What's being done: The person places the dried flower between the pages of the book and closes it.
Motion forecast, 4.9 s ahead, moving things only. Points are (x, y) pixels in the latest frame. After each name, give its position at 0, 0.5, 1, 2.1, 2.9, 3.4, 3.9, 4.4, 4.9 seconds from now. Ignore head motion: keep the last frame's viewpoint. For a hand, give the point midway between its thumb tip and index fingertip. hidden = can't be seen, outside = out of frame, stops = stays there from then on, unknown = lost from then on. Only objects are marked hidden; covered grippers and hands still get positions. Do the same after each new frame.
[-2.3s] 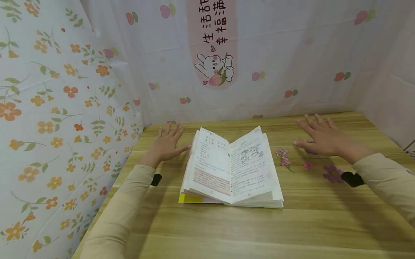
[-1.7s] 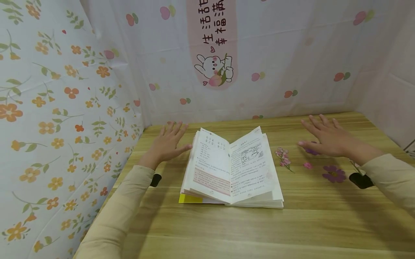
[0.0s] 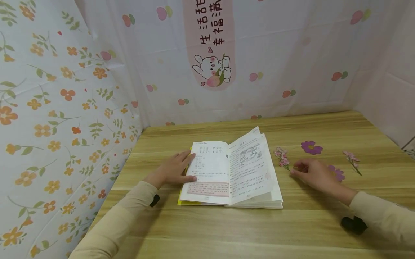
pink dried flower sprig: (283, 158) (283, 158) (283, 158) (283, 156) (287, 151) (288, 144) (274, 128) (247, 130) (246, 147)
right hand: (295, 170) (293, 173) (294, 173) (289, 163) (292, 158) (291, 151) (276, 137) (250, 140) (250, 155)

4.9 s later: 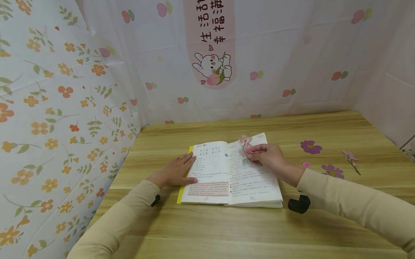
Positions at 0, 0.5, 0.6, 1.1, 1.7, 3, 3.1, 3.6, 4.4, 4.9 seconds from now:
pink dried flower sprig: (246, 146) (241, 159) (241, 159) (236, 163) (234, 164) stops
right hand: (250, 154) (246, 165) (245, 166) (241, 170) (239, 170) (259, 147) (259, 147) (261, 147) (260, 145) (260, 133)

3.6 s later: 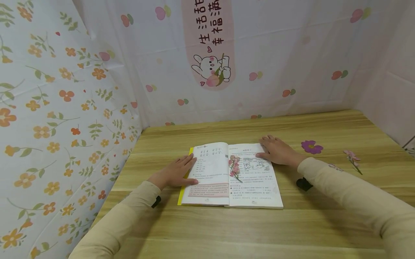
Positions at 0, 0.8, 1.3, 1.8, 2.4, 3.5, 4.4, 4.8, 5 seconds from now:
right hand: (261, 148) (260, 146) (260, 134) (257, 132) (238, 157) (221, 190) (219, 195) stops

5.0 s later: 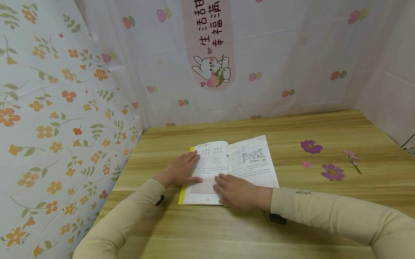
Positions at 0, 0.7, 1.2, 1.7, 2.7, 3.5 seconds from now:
right hand: (219, 195) (218, 192) (234, 175) (271, 161) (348, 151) (360, 163)

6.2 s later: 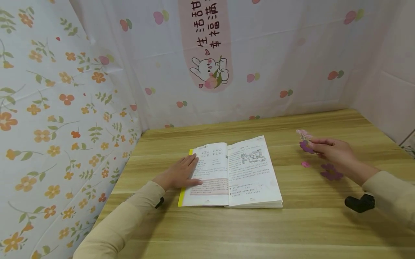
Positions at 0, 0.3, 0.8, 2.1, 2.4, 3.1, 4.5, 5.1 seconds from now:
pink dried flower with green stem: hidden (288, 133) (261, 135) (235, 161) (236, 164) (233, 168) stops

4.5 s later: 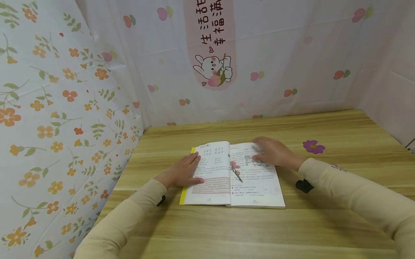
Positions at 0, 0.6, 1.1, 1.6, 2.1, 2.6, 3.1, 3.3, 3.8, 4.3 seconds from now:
right hand: (255, 150) (259, 150) (260, 150) (257, 146) (259, 128) (253, 134) (232, 156) (226, 164) (219, 188) (219, 192)

